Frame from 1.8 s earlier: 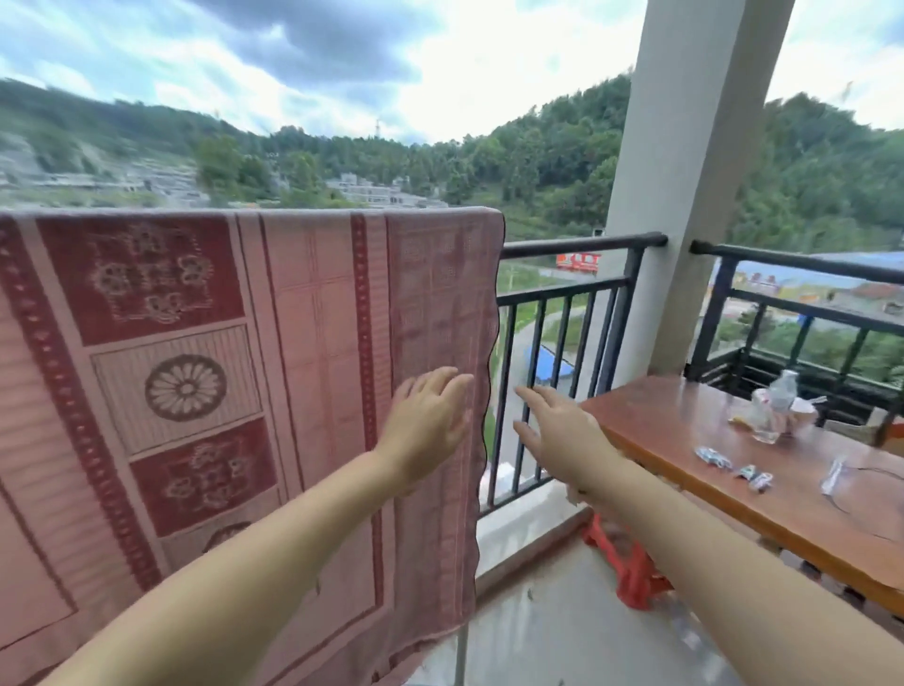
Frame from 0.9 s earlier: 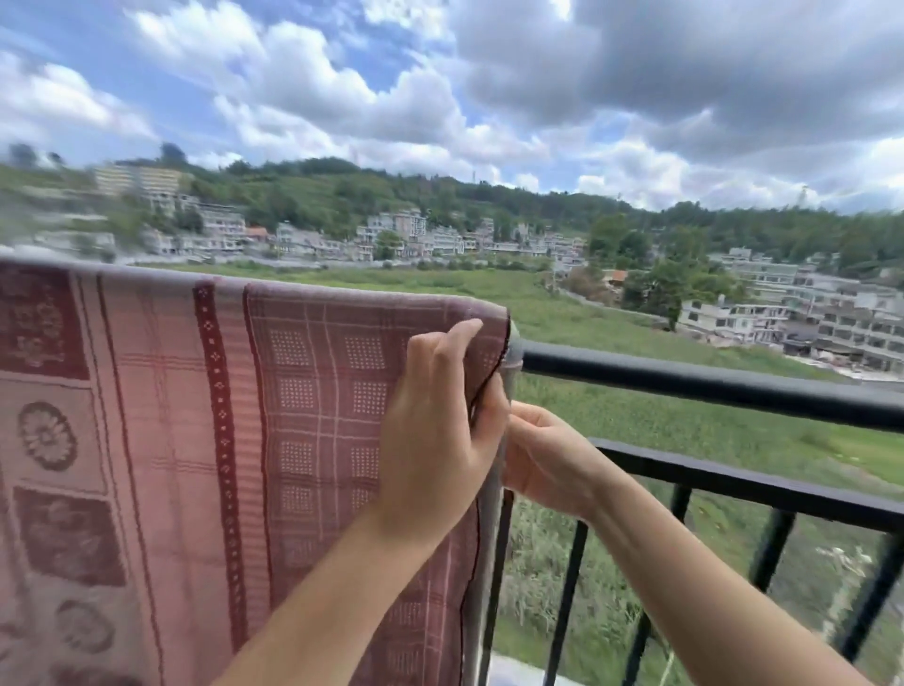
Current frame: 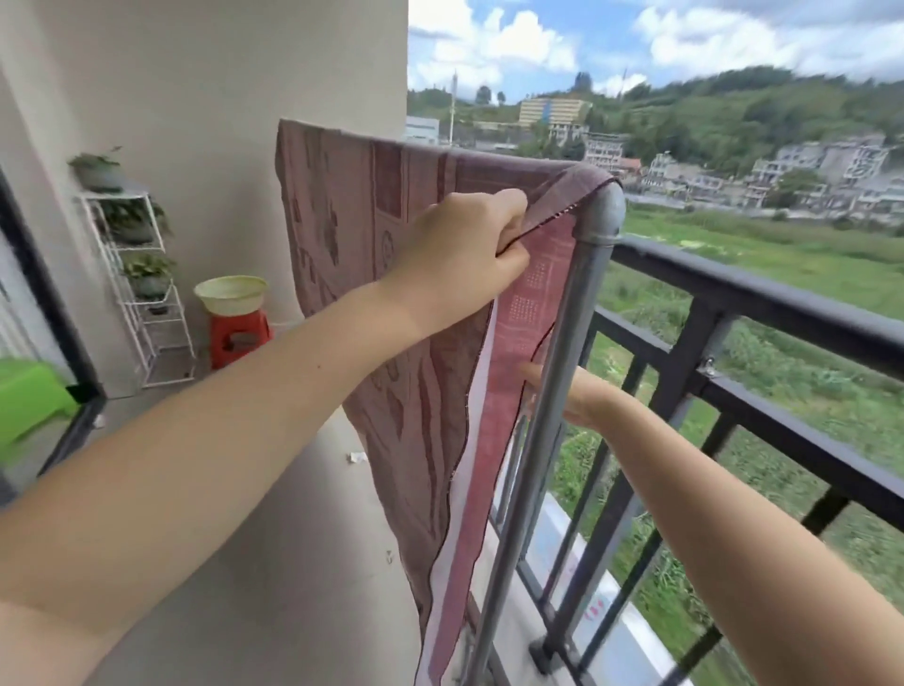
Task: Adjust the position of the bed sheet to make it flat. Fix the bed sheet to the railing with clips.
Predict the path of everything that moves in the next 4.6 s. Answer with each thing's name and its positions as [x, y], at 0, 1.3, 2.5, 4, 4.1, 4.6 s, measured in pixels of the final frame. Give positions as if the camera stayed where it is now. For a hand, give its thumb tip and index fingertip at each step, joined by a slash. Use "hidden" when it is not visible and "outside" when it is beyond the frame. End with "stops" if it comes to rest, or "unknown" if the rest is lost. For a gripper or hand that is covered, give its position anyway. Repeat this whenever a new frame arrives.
pink patterned bed sheet: [417, 354] [428, 357] hidden [438, 367] [438, 367] [361, 312]
gray plastic clip: hidden hidden hidden outside [672, 563] [690, 273]
gray plastic clip: hidden hidden hidden outside [568, 615] hidden
left hand: [509, 240]/[495, 246] [615, 243]/[590, 275] outside outside [565, 628]/[586, 621] [621, 182]/[683, 99]
right hand: [509, 373]/[497, 376] [616, 239]/[616, 286] outside outside [657, 582]/[646, 579] [656, 291]/[662, 283]

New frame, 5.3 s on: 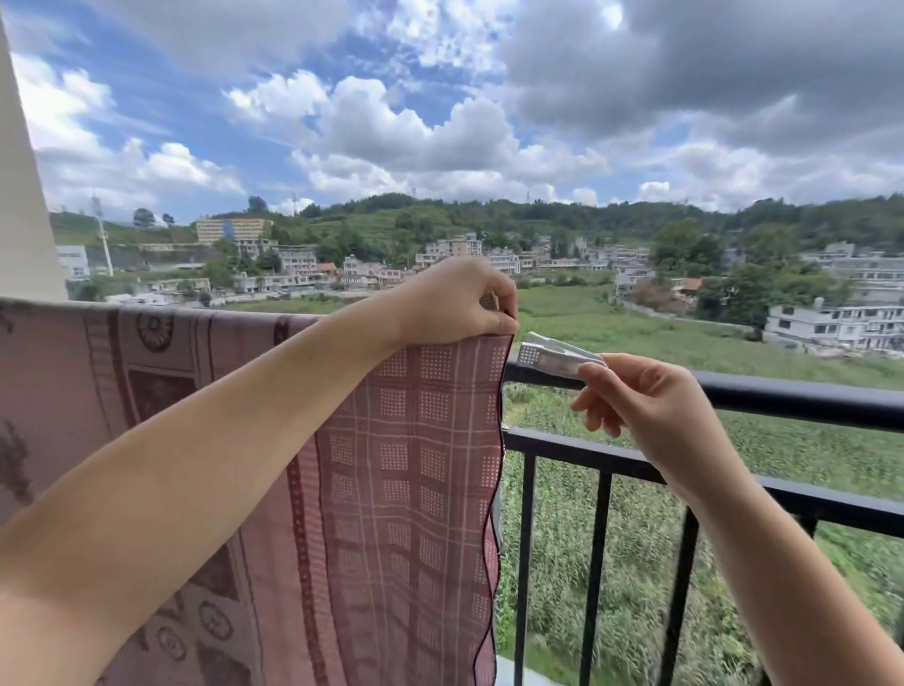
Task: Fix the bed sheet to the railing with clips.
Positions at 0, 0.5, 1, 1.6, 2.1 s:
pink patterned bed sheet: [268, 502] [259, 532] [309, 486] [306, 486] [308, 500]
gray plastic clip: [559, 358] [510, 355] [505, 342] hidden hidden
gray plastic clip: hidden [482, 307] [526, 556] outside outside
left hand: [522, 321]/[516, 327] [539, 326]/[531, 291] outside outside outside
right hand: [576, 364]/[568, 387] [522, 373]/[531, 343] outside outside outside

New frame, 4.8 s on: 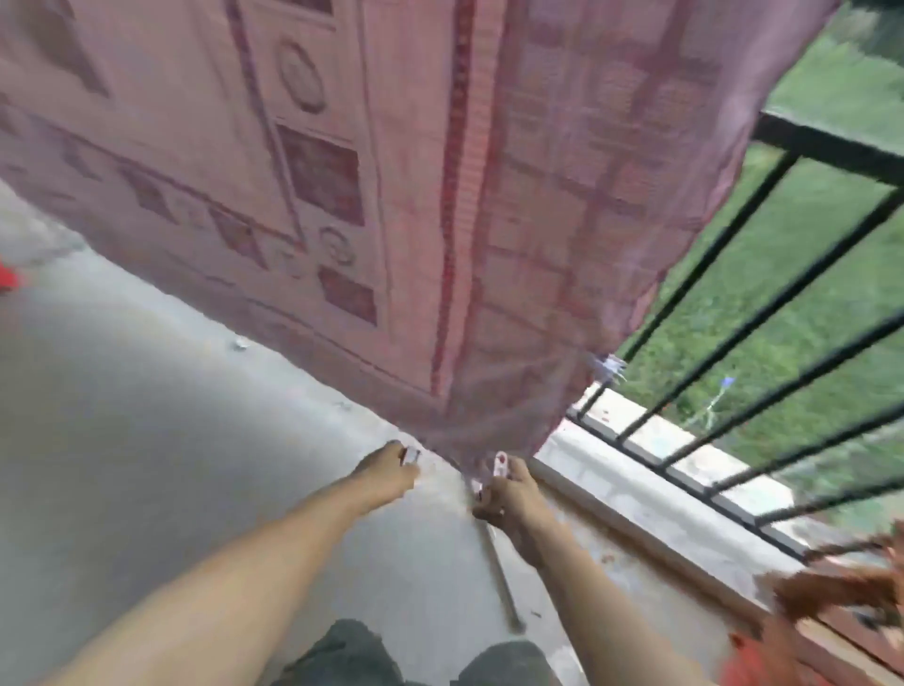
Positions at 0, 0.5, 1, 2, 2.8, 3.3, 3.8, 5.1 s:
pink patterned bed sheet: [381, 184] [381, 184] [381, 184] [381, 184] outside outside outside outside
gray plastic clip: [410, 457] [129, 363] outside outside outside outside outside outside
gray plastic clip: [500, 467] [157, 372] outside outside outside outside outside hidden
left hand: [416, 460]/[414, 468] [100, 383]/[112, 397] outside outside outside outside outside outside
right hand: [488, 470]/[486, 467] [133, 352]/[147, 357] outside outside outside outside outside outside

